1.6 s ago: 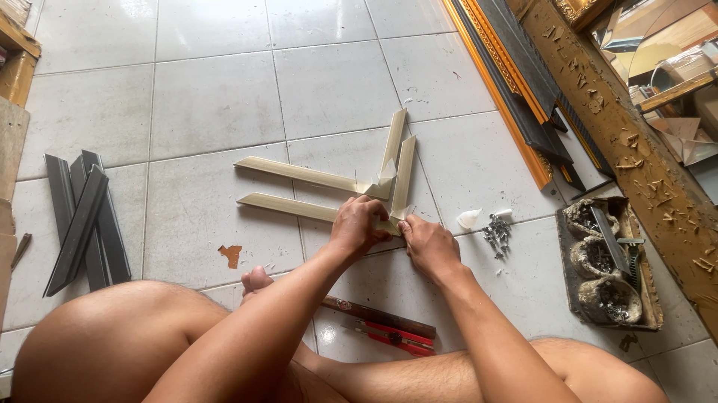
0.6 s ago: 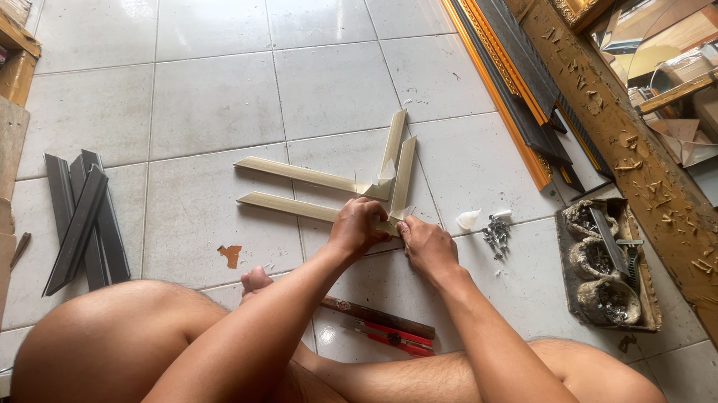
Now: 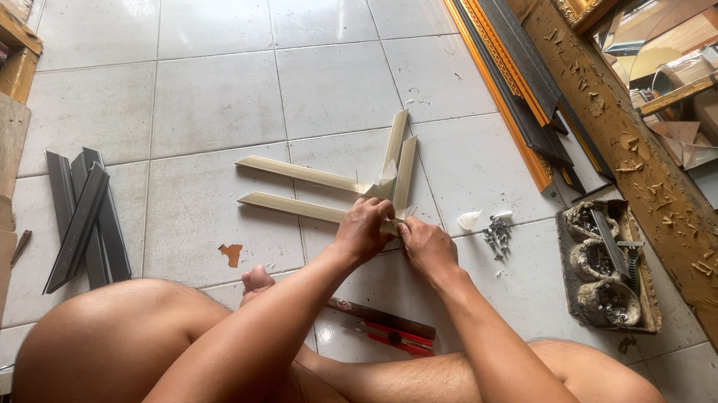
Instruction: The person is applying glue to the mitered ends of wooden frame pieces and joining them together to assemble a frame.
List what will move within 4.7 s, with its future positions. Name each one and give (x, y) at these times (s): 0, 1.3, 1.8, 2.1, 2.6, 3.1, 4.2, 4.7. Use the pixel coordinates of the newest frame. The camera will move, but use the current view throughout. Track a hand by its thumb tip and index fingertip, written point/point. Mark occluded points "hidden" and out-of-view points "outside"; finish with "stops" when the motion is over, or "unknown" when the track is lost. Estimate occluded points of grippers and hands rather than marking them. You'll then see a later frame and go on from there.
small white glue bottle: (468, 222) (470, 221) (439, 227) (413, 250) (411, 251) (411, 250) (410, 249) (435, 235)
left hand: (389, 236)/(390, 219) (391, 236)/(401, 235) (385, 234)/(395, 231) stops
right hand: (403, 224)/(407, 238) (469, 232)/(489, 229) (428, 226)/(431, 221) (411, 264)/(415, 251) (408, 258)/(416, 253) (409, 255)/(416, 252) (408, 252)/(416, 255) (432, 243)/(438, 231)

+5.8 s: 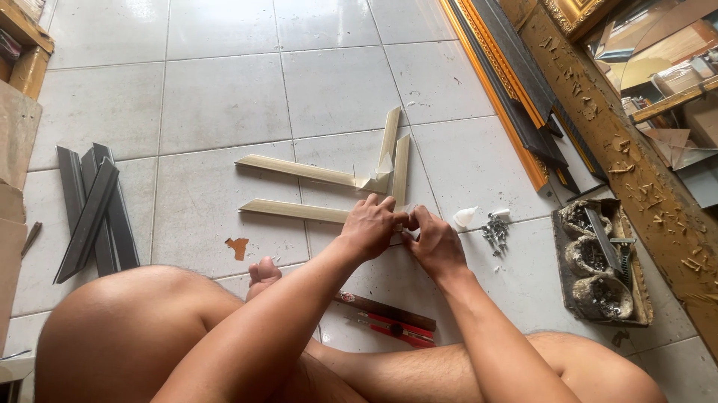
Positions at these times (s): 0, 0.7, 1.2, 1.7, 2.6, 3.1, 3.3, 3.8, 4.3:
cream L-shaped frame piece: (396, 216) (396, 209) (389, 218) (391, 214) (376, 212) stops
left hand: (391, 232)/(399, 227) (400, 233)/(399, 239) (377, 234)/(375, 217) (406, 236)/(394, 205) (368, 177)/(362, 172) (370, 180)/(367, 170) (365, 183)/(360, 171) (363, 221)/(378, 172) (369, 195)/(377, 178)
right hand: (401, 234)/(413, 227) (428, 214)/(420, 217) (421, 211)/(411, 234) (395, 214)/(392, 221) (394, 219)/(393, 207) (400, 211)/(386, 197) (391, 218)/(382, 198) (394, 217)/(388, 196) (395, 219)/(389, 195)

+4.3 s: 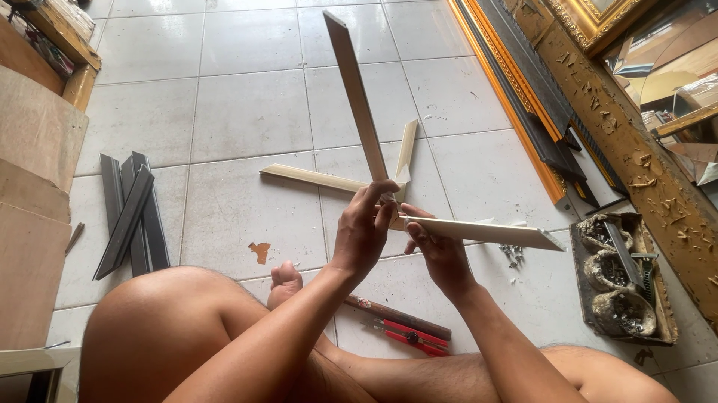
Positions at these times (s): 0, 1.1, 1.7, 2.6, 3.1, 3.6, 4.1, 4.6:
small white glue bottle: (482, 228) (482, 228) (480, 219) (440, 230) (438, 231) (438, 231) (439, 231) (456, 217)
left hand: (389, 203)/(398, 187) (391, 235)/(397, 200) (389, 231)/(399, 198) (395, 233)/(411, 209) stops
right hand: (414, 227)/(407, 204) (412, 241)/(410, 202) (473, 219)/(473, 218) (426, 237)/(425, 226) (426, 241)/(428, 231) (428, 240)/(431, 234) (428, 239)/(430, 232) (441, 224)/(444, 211)

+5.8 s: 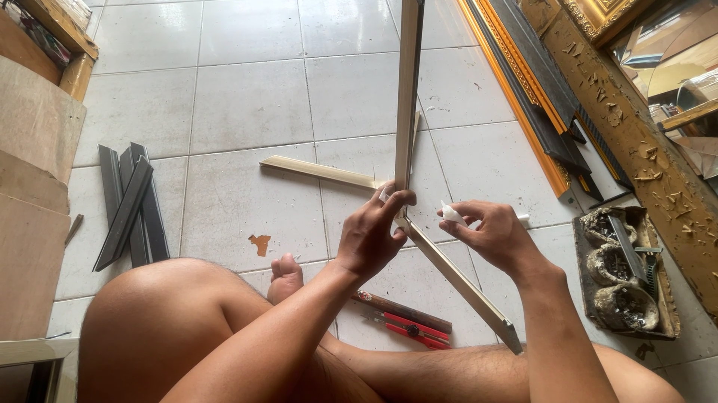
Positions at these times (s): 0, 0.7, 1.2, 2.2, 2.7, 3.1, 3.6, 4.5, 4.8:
small white glue bottle: (452, 214) (451, 215) (449, 216) (449, 218) (469, 211) (469, 207) (459, 204) (455, 221) (454, 222)
left hand: (394, 229)/(412, 201) (395, 229)/(414, 203) (396, 230)/(413, 203) (396, 231)/(414, 203) (404, 227)/(395, 193) (417, 225)/(394, 195) (419, 221)/(396, 191) (432, 233)/(420, 181) (432, 234)/(422, 182)
right hand: (439, 222)/(440, 209) (437, 222)/(439, 210) (437, 224)/(439, 210) (439, 225)/(439, 209) (457, 212)/(468, 209) (459, 212)/(470, 205) (446, 208)/(449, 207) (437, 232)/(436, 222) (437, 233)/(438, 223)

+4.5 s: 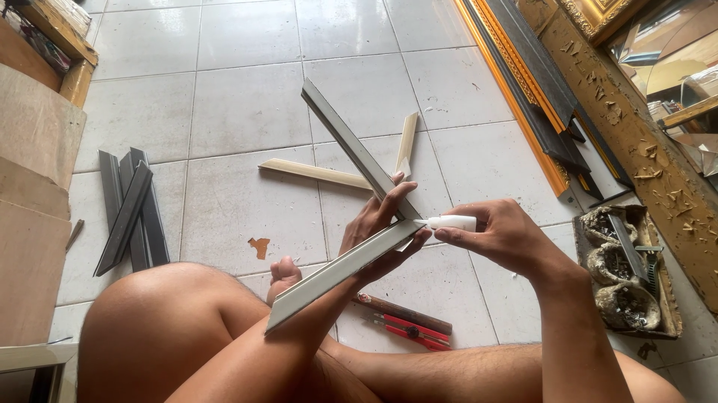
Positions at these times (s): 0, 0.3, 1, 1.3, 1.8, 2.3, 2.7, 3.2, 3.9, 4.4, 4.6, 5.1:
cream L-shaped frame piece: (408, 221) (408, 221) (409, 221) (409, 219) (408, 207) (410, 215) (416, 219) (388, 224) (413, 221) (417, 219) (418, 216) (420, 211)
small white glue bottle: (452, 223) (451, 224) (456, 223) (474, 201) (481, 215) stops
left hand: (430, 234)/(417, 182) (430, 236)/(419, 184) (428, 235)/(418, 182) (427, 232)/(413, 179) (420, 224)/(403, 173) (423, 231)/(411, 175) (427, 237)/(416, 173) (389, 229)/(386, 193) (379, 177)/(378, 177) (383, 178)/(380, 185) (382, 172)/(379, 179) (380, 166)/(377, 171)
right hand: (434, 234)/(434, 224) (435, 234)/(436, 224) (440, 235)/(441, 222) (457, 209)/(459, 209) (474, 223)/(478, 211) (415, 203)/(429, 181) (437, 184)/(434, 177) (379, 254)/(374, 222) (465, 184)/(443, 188) (467, 183)/(446, 188) (471, 176)/(448, 181) (479, 169)/(452, 177)

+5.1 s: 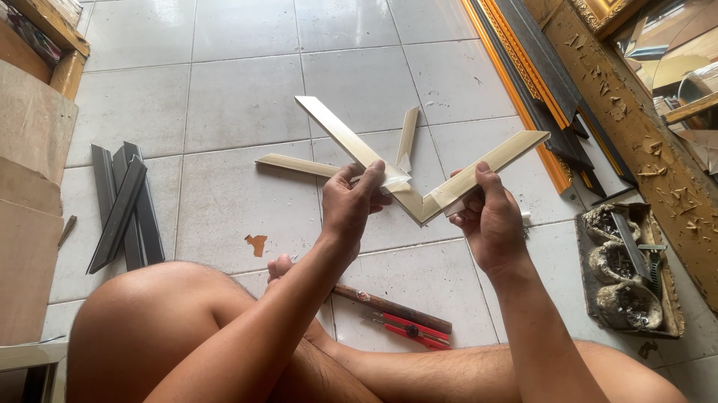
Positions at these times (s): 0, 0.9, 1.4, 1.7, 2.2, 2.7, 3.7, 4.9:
cream L-shaped frame piece: (421, 209) (414, 203) (413, 202) (413, 206) (419, 192) (434, 189) (432, 188) (392, 186)
red utility knife: (415, 330) (415, 330) (415, 330) (415, 330) (415, 330) (415, 330) (415, 330) (441, 237)
left hand: (380, 163)/(376, 168) (377, 163)/(376, 168) (369, 157)/(369, 157) (375, 162)/(375, 162) (376, 176)/(375, 184) (426, 201)/(404, 180) (424, 192)/(404, 214) (384, 196)/(367, 200)
right hand: (482, 167)/(454, 175) (368, 255)/(373, 227) (421, 223)/(421, 234) (408, 221)/(407, 237) (399, 211)/(404, 181) (429, 195)/(407, 185) (457, 184)/(424, 186) (429, 228)/(428, 231)

